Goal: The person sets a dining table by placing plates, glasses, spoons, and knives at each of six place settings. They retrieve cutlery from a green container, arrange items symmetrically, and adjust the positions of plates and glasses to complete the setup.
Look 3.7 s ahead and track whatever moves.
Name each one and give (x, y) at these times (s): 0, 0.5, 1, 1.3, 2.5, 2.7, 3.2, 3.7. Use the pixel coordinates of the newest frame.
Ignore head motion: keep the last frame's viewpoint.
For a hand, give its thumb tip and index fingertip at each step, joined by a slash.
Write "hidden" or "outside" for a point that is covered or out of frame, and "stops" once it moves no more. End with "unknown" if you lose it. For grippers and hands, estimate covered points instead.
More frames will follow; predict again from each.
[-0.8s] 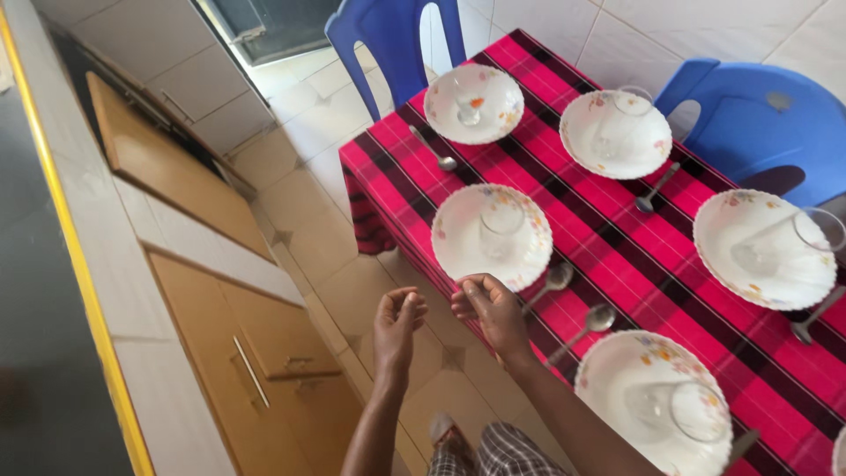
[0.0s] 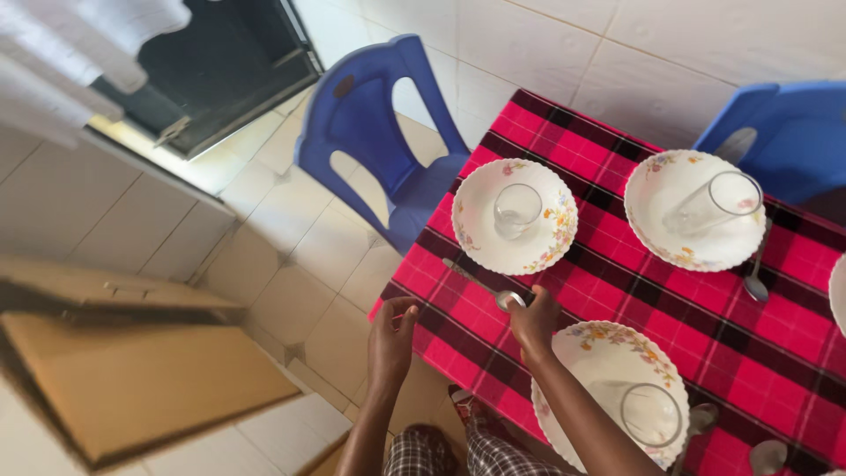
metal spoon: (485, 286) (463, 305) (458, 289) (461, 295) (469, 291) stops
left hand: (413, 307)/(411, 302) (408, 291)/(408, 275) (412, 291)/(421, 269) (417, 291)/(425, 270) (411, 299)/(422, 270) (408, 301)/(419, 271) (436, 294)/(432, 260) (460, 376)/(468, 351)
right hand: (510, 297)/(535, 287) (502, 328)/(504, 321) (510, 325)/(507, 322) (507, 322)/(505, 321) (496, 346)/(508, 350) (501, 374)/(501, 365) outside/(605, 451) outside

